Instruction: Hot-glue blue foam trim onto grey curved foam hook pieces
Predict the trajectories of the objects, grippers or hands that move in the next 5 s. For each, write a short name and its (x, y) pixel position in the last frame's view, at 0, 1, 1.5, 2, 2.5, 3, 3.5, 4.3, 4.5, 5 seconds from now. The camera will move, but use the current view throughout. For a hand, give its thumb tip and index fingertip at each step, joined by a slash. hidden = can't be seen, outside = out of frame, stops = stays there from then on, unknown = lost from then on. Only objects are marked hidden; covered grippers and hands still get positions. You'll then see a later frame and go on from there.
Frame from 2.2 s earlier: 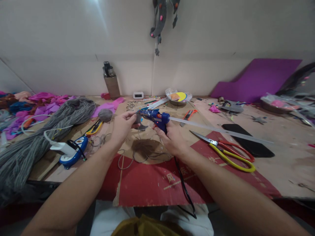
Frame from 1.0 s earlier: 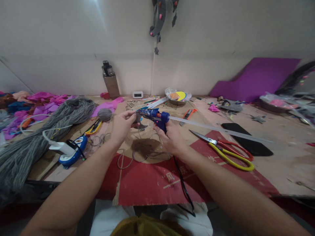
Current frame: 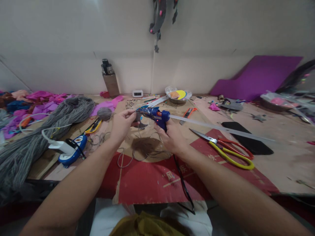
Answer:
blue hot glue gun: (158, 115) (158, 115) (160, 115) (161, 114) (162, 114) (163, 113) (163, 113) (167, 113) (167, 113) (175, 122)
blue foam crescent wrapped in grey yarn: (138, 119) (138, 118) (137, 118) (137, 117) (137, 116) (136, 115) (135, 116) (135, 115) (136, 115) (137, 111)
left hand: (139, 112)/(139, 113) (138, 112)/(138, 113) (137, 112)/(137, 112) (137, 111)/(136, 111) (135, 111)/(136, 111) (134, 110)/(134, 111) (133, 111)/(133, 111) (133, 110)/(132, 111) (134, 110)/(133, 111) (135, 114)/(138, 109)
right hand: (155, 125)/(154, 117) (156, 124)/(154, 117) (157, 123)/(155, 117) (158, 123)/(157, 116) (158, 122)/(157, 120) stops

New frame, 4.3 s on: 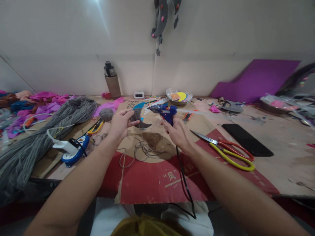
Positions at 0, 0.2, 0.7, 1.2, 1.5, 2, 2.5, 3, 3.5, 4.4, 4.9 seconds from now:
blue hot glue gun: (168, 114) (168, 114) (177, 124) stops
left hand: (135, 111)/(134, 112) (136, 111)/(135, 111) (138, 114)/(140, 110) (134, 109)/(136, 108) (135, 110)/(136, 108) (134, 110)/(136, 107) (136, 111)/(137, 107) (136, 113)/(138, 110) (137, 114)/(140, 109) (139, 111)/(136, 110) (139, 111)/(135, 111)

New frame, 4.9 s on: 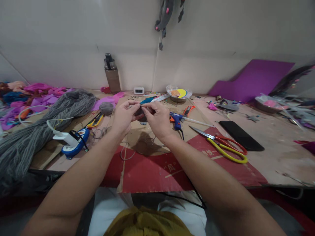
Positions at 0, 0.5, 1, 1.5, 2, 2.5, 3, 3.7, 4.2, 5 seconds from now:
blue foam crescent wrapped in grey yarn: (140, 111) (140, 110) (142, 109) (143, 109) (144, 111) (145, 112) (144, 112) (144, 112) (147, 112) (148, 114)
left hand: (141, 104)/(137, 104) (137, 105)/(134, 104) (138, 105)/(136, 104) (138, 106)/(137, 104) (139, 107)/(141, 105) (140, 105)/(140, 104) (139, 105)/(140, 105) (139, 105)/(140, 106) (142, 105)/(142, 104) (131, 100)/(130, 109)
right hand: (143, 107)/(141, 109) (146, 107)/(146, 108) (150, 103)/(150, 104) (149, 103)/(149, 103) (150, 105)/(153, 106) (151, 104)/(156, 105) (149, 104)/(151, 105) (147, 105)/(152, 108) (150, 103)/(155, 106) (153, 104)/(160, 107)

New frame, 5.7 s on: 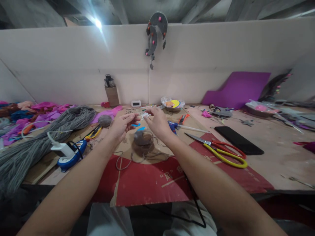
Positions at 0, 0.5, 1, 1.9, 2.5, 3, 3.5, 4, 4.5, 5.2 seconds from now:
left hand: (136, 114)/(138, 115) (138, 117)/(142, 114) (141, 119)/(142, 118) (138, 119)/(138, 124) (138, 120)/(137, 125) (136, 119)/(137, 122) (139, 118)/(142, 120) (138, 119)/(141, 122) (139, 120)/(141, 124) (136, 118)/(137, 121)
right hand: (145, 117)/(144, 112) (138, 117)/(136, 118) (141, 118)/(140, 120) (138, 118)/(136, 121) (139, 120)/(138, 122) (141, 115)/(138, 117) (141, 116)/(138, 116) (140, 119)/(138, 120) (141, 120)/(140, 122) (138, 119)/(135, 119)

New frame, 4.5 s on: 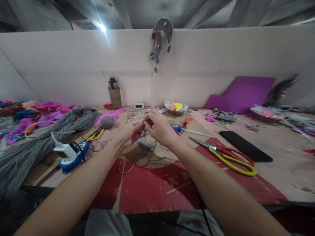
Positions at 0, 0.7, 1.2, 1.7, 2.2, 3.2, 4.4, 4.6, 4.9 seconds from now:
blue foam crescent wrapped in grey yarn: (143, 141) (143, 141) (143, 141) (143, 141) (143, 141) (143, 141) (142, 133) (144, 123) (143, 119)
left hand: (144, 122)/(145, 126) (141, 120)/(141, 123) (142, 124)/(141, 126) (134, 112)/(144, 115) (137, 114)/(151, 117) (130, 110)/(141, 113) (143, 128)/(142, 130) (141, 117)/(143, 122) (144, 123)/(143, 123)
right hand: (146, 122)/(145, 124) (142, 121)/(140, 121) (144, 123)/(143, 126) (150, 112)/(148, 115) (153, 115)/(152, 118) (150, 113)/(147, 115) (150, 127)/(145, 122) (154, 119)/(154, 113) (153, 117)/(155, 111)

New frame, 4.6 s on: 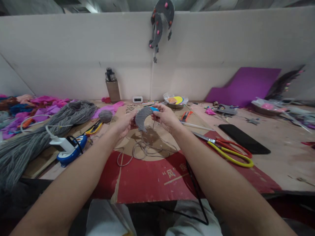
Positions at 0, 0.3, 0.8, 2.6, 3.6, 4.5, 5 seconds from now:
blue foam crescent wrapped in grey yarn: (142, 116) (141, 113) (135, 111) (139, 112) (141, 116) (141, 113) (139, 113)
scissors with yellow and red handles: (220, 146) (220, 146) (220, 146) hidden (162, 124) (167, 120) (165, 124)
left hand: (139, 110)/(141, 116) (142, 117)/(141, 116) (137, 116)/(135, 115) (140, 116)/(138, 116) (148, 117)/(147, 114) (142, 116)/(142, 114) (142, 117)/(139, 116)
right hand: (153, 112)/(152, 107) (152, 110)/(154, 104) (141, 111)/(140, 113) unknown

